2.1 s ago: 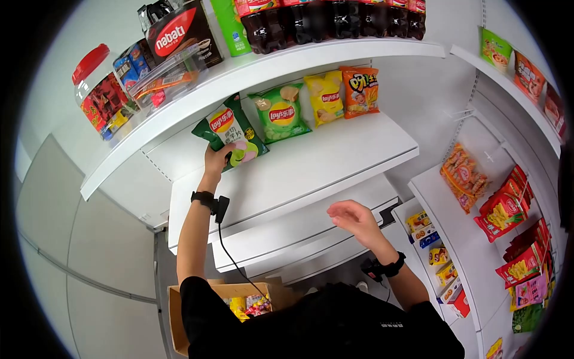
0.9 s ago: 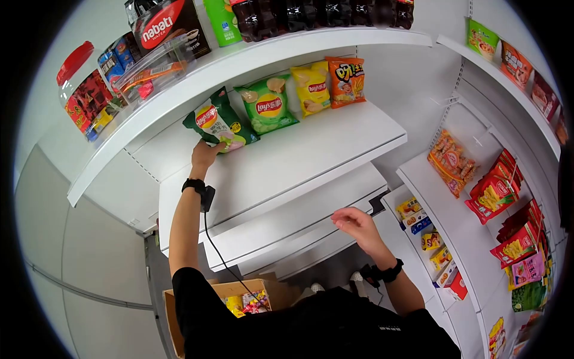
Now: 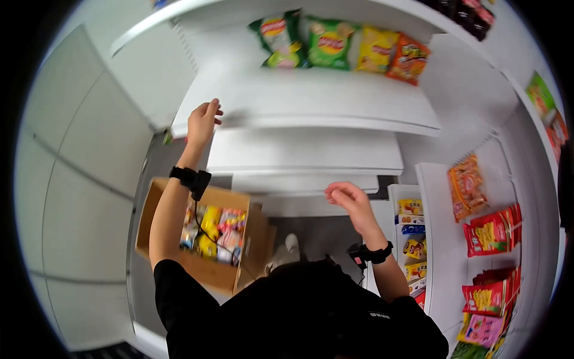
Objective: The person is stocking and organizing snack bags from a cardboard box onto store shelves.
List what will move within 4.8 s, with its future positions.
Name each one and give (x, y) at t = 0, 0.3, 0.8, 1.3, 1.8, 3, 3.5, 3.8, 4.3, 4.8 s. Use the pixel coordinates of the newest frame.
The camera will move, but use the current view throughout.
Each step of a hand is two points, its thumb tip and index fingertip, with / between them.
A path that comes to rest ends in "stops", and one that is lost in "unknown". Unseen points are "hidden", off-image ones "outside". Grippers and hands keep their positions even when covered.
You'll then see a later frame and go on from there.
white and blue Oishi shrimp flakes bag: (230, 243) (230, 243) (230, 243) (230, 243) (230, 243) (220, 232) (261, 234) (280, 224) (275, 194) (221, 68)
left hand: (216, 99)/(220, 108) (182, 201)/(191, 208) (198, 256)/(203, 259) (220, 238)/(225, 244) (238, 247)/(242, 245) (205, 238)/(207, 239) (226, 240)/(231, 250) (251, 233)/(257, 239) (233, 216)/(243, 212) (196, 186)/(203, 187)
right hand: (336, 193)/(330, 188) (313, 231)/(307, 230) (269, 243)/(264, 244) (257, 236)/(251, 238) (281, 242)/(273, 241) (340, 237)/(331, 238) (319, 234)/(302, 237) (329, 228)/(325, 217) (325, 190)/(316, 185) (230, 46)/(235, 45)

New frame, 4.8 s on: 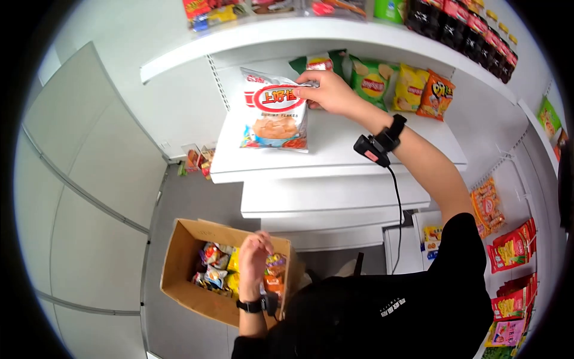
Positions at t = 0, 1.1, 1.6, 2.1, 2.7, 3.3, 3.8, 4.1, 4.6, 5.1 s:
white and blue Oishi shrimp flakes bag: (276, 112) (271, 90) (276, 104) stops
yellow Lay's chip bag: (234, 283) (234, 283) (234, 283) (234, 283) (234, 283) (234, 283) (238, 280) (246, 273) (289, 286) (379, 297)
left hand: (255, 243)/(262, 243) (232, 248)/(239, 244) (234, 273)/(240, 272) (240, 296)/(245, 295) (226, 286)/(230, 288) (231, 282)/(238, 282) (242, 284)/(242, 283) (239, 282)/(241, 280) (267, 297)/(275, 294) (351, 312)/(354, 305)
right hand: (294, 91)/(295, 89) (280, 70)/(281, 67) (279, 105)/(278, 88) (350, 232)/(344, 226) (349, 269)/(342, 270) (357, 281)/(350, 282) (337, 278)/(330, 280) (338, 280)/(330, 281) (357, 290)/(349, 287) (396, 313)/(388, 293)

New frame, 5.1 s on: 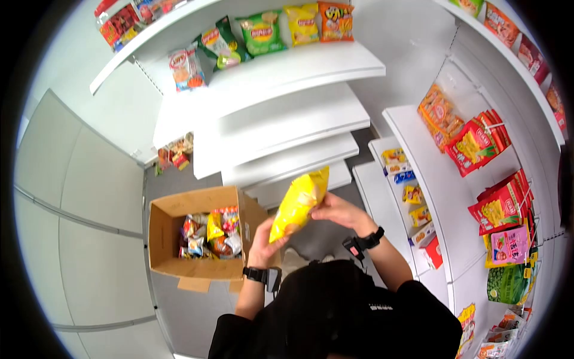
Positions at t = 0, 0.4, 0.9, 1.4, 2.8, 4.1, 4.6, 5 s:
yellow Lay's chip bag: (299, 204) (316, 160) (314, 27) (309, 26) (310, 35) stops
left hand: (282, 227)/(285, 221) (285, 192)/(298, 193) (256, 159)/(268, 157) (251, 159)/(261, 157) (270, 170)/(279, 167) (202, 249)/(208, 248) (211, 230)/(216, 232) (213, 228)/(218, 229)
right hand: (313, 214)/(302, 195) (324, 163)/(319, 150) (317, 28)/(317, 23) (309, 28)/(310, 21) (333, 47)/(332, 44) (225, 191)/(228, 197) (223, 183)/(227, 193) (224, 183)/(229, 193)

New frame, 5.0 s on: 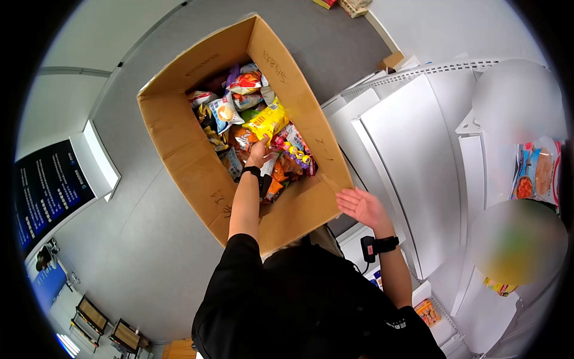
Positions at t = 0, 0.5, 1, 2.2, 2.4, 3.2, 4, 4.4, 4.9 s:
yellow Lay's chip bag: (268, 121) (262, 143) (263, 241) (405, 325) (424, 325) (498, 286) (496, 293) stops
left hand: (268, 138)/(269, 139) (259, 151)/(261, 154) (248, 285)/(258, 286) (384, 336)/(394, 327) (398, 337)/(412, 329) (441, 313)/(461, 305) (426, 308)/(446, 299) (409, 316)/(427, 306) (362, 320)/(373, 307)
right hand: (359, 187)/(343, 190) (354, 194)/(338, 189) (260, 265)/(288, 250) (392, 352)/(410, 342) (411, 351)/(427, 344) (494, 293)/(493, 304) (493, 300)/(490, 312) (492, 305)/(491, 310) (496, 300)/(492, 310)

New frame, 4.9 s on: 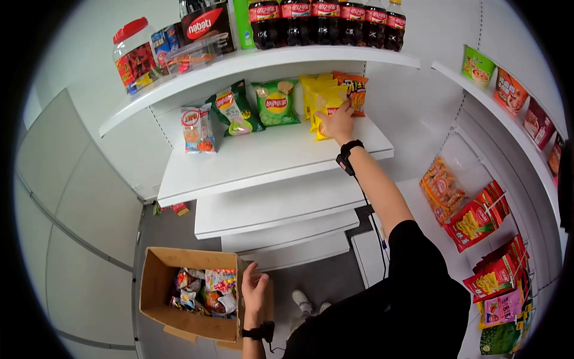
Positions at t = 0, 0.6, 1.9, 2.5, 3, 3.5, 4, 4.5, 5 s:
yellow and red candy stick: hidden hidden (233, 281) (233, 281) (233, 281) (233, 281) (214, 278) (197, 286) (251, 335)
left hand: (266, 277)/(256, 264) (267, 295)/(259, 286) (197, 349)/(200, 344) (190, 307)/(193, 305) (213, 284)/(217, 287) (216, 279)/(219, 278) (211, 276)/(208, 275) (188, 289)/(189, 284) (230, 325)/(236, 320)
right hand: (318, 115)/(346, 105) (322, 160)/(339, 149) (235, 304)/(237, 307) (229, 261)/(230, 268) (229, 246)/(230, 253) (231, 246)/(233, 253) (228, 247)/(229, 255) (250, 297)/(248, 298) (258, 350)/(257, 346)

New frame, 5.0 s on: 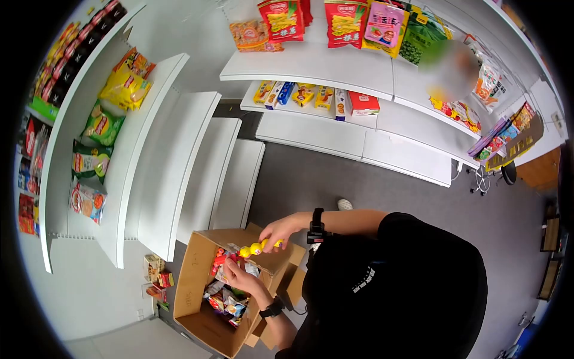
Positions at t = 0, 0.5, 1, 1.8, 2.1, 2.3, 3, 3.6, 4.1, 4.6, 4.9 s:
yellow and red candy stick: (250, 250) (351, 159) (388, 121) (372, 118) (372, 119) (364, 117) hidden hidden hidden hidden hidden
left hand: (228, 261)/(229, 254) (293, 206)/(290, 203) (330, 195)/(328, 195) (328, 207)/(327, 207) (331, 213)/(330, 213) (333, 217)/(331, 218) (313, 229)/(311, 228) (254, 313)/(254, 308) (243, 321)/(245, 317) (243, 322)/(246, 317) (247, 319)/(248, 314)
right hand: (264, 249)/(266, 250) (359, 168)/(359, 170) (386, 127)/(387, 128) (368, 123)/(370, 124) (368, 123)/(369, 125) (370, 128)/(367, 122) (367, 153)/(363, 155) (256, 209)/(256, 212) (201, 267)/(210, 265) (226, 268)/(232, 263) (234, 264)/(239, 258)

